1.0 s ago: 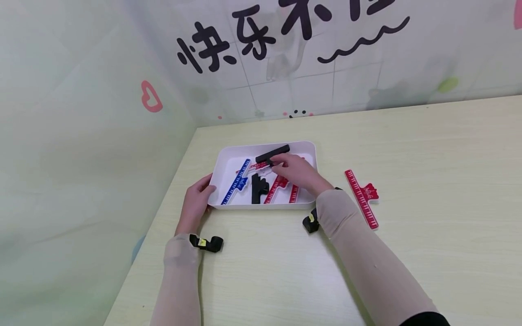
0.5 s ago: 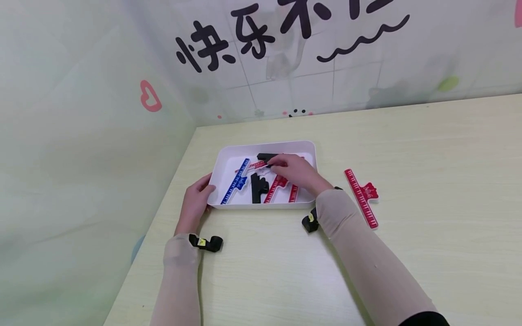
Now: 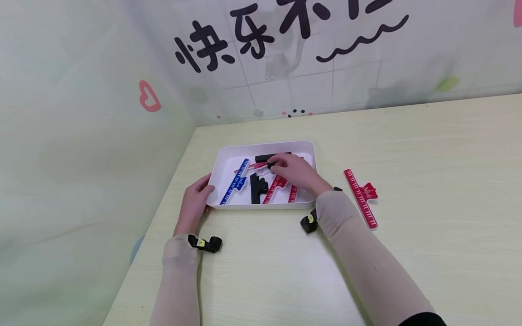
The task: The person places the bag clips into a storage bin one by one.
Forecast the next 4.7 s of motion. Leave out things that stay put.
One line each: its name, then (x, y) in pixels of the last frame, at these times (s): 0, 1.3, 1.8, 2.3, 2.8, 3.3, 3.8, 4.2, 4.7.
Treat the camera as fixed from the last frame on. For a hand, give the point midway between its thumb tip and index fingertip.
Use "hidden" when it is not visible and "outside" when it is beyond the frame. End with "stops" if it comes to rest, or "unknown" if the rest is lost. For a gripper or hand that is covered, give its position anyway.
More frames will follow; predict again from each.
right hand: (262, 166) (271, 150) (290, 150) (306, 158) (311, 176) (312, 187) (312, 197) (315, 201) (319, 200)

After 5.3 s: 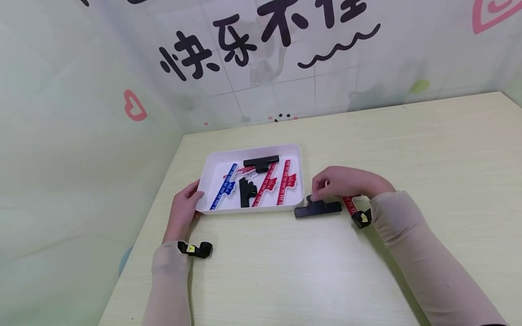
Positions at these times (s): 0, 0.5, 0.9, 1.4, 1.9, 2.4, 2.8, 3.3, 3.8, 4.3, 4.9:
black bag clip: (317, 207) (322, 201) (326, 196) (325, 186) (322, 183) (318, 170) (312, 168) (303, 172) (298, 170) (288, 166) (275, 175)
right hand: (308, 199) (310, 192) (309, 183) (310, 174) (307, 171) (308, 159) (305, 157) (297, 163) (293, 161) (288, 162) (271, 172)

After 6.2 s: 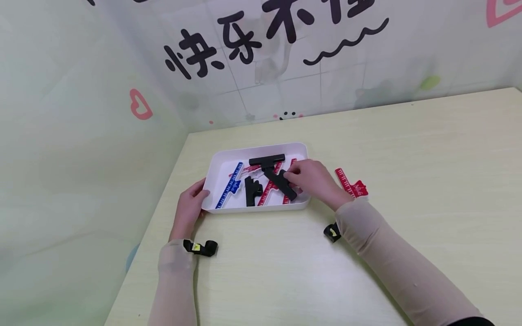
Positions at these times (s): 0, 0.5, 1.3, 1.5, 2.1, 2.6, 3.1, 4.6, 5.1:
black bag clip: (281, 182) (279, 192) (281, 199) stops
right hand: (278, 179) (274, 185) (272, 188) (273, 183) (290, 173) (319, 165) (333, 167) (333, 171) (337, 171)

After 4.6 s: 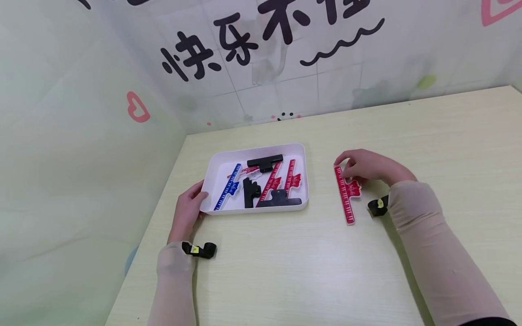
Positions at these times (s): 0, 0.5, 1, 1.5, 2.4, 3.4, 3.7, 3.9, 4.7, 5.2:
red and white bag clip: (346, 193) (340, 191) (340, 190) (339, 192) (335, 189) (333, 174) (333, 174) (335, 175) (338, 169) (334, 161)
right hand: (331, 171) (335, 171) (336, 170) (335, 173) (333, 179) (334, 167) (338, 172) (339, 175) (338, 165) (338, 154)

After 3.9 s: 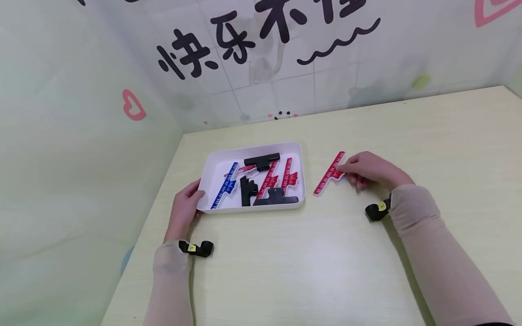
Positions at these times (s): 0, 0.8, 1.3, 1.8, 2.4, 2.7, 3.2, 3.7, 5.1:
red and white bag clip: (331, 173) (335, 166) (334, 157) (329, 157) (319, 154) (308, 157) (289, 166) (287, 167) (290, 178)
right hand: (336, 174) (335, 163) (335, 153) (331, 151) (321, 149) (309, 153) (292, 163) (290, 166) (286, 171)

